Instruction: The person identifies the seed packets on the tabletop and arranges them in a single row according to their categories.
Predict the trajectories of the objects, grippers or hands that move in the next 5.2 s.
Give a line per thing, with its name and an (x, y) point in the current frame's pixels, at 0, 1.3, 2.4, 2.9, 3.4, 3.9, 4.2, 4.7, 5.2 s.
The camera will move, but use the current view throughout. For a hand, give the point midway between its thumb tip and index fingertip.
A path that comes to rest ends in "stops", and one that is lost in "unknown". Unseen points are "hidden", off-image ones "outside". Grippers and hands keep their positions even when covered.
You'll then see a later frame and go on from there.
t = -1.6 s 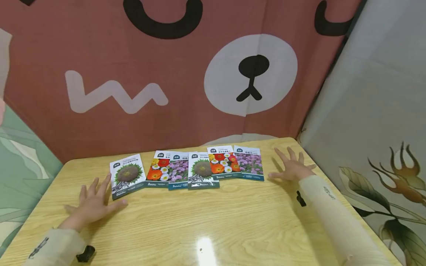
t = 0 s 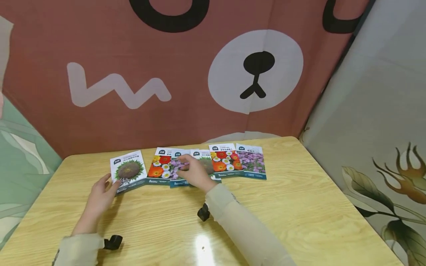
sunflower seed packet: (128, 171) (129, 171) (124, 170) (128, 167) (135, 170) (140, 183) (142, 189) (143, 200) (143, 207)
left hand: (115, 177) (114, 177) (110, 174) (112, 171) (117, 175) (122, 184) (125, 186) (127, 190) (128, 197)
right hand: (178, 166) (144, 174) (137, 181) (142, 176) (153, 170) (158, 177) (161, 182) (162, 188) (161, 195)

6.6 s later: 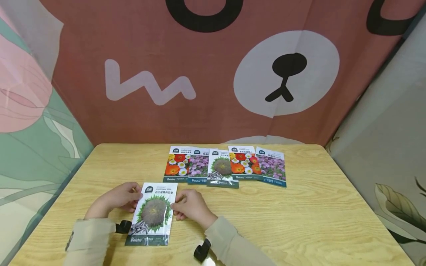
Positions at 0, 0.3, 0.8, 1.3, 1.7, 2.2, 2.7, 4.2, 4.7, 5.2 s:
left hand: (143, 196) (143, 196) (142, 192) (141, 193) (142, 193) (144, 191) (157, 185) (208, 171) (211, 176) (210, 176)
right hand: (173, 207) (172, 207) (172, 207) (173, 207) (173, 207) (173, 204) (188, 191) (239, 178) (241, 183) (241, 183)

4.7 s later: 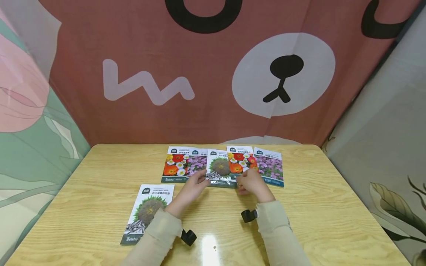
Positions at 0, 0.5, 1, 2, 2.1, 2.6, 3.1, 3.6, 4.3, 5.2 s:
sunflower seed packet: (220, 168) (219, 169) (218, 170) (215, 173) (215, 173) (209, 181) (203, 190) (198, 197) (194, 206) (188, 212)
left hand: (210, 176) (208, 176) (207, 176) (201, 178) (200, 179) (196, 178) (189, 177) (185, 181) (181, 189) (176, 196)
right hand: (239, 182) (239, 183) (237, 184) (231, 174) (231, 172) (226, 175) (220, 182) (215, 190) (212, 198) (208, 203)

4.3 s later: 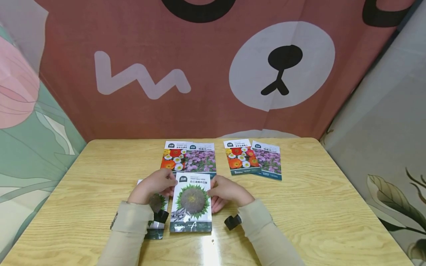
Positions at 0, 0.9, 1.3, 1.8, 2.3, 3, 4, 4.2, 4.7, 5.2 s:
sunflower seed packet: (192, 201) (186, 207) stops
left hand: (178, 184) (173, 192) (173, 191) (173, 192) (172, 191) (174, 184) (188, 165) (190, 165) (190, 165) (186, 165)
right hand: (210, 193) (206, 198) (205, 198) (205, 199) (205, 200) (204, 196) (217, 167) (217, 166) (218, 168) (220, 170)

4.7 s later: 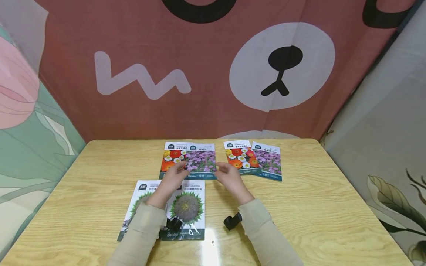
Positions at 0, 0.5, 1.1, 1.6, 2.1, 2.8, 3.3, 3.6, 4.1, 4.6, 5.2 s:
purple flower seed packet: (200, 161) (200, 162) (202, 164) (208, 169) (213, 176) (217, 187) (220, 195) (222, 198) (223, 204) (222, 208) (222, 209)
left hand: (190, 165) (186, 166) (187, 166) (194, 173) (197, 177) (202, 180) (204, 188) (206, 192) (207, 197) (207, 201) (206, 202)
right hand: (218, 169) (220, 171) (220, 171) (226, 166) (230, 169) (234, 180) (237, 186) (240, 189) (241, 195) (241, 199) (241, 199)

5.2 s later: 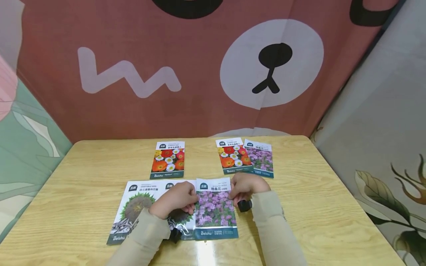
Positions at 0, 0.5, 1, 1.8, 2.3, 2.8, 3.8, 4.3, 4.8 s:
purple flower seed packet: (215, 208) (215, 208) (216, 210) (216, 207) (217, 211) (218, 213) (224, 213) stops
left hand: (199, 201) (199, 201) (199, 202) (202, 196) (206, 199) (208, 189) (235, 174) (247, 168) (259, 173)
right hand: (233, 197) (233, 198) (233, 199) (232, 195) (231, 198) (234, 190) (264, 166) (271, 159) (271, 159)

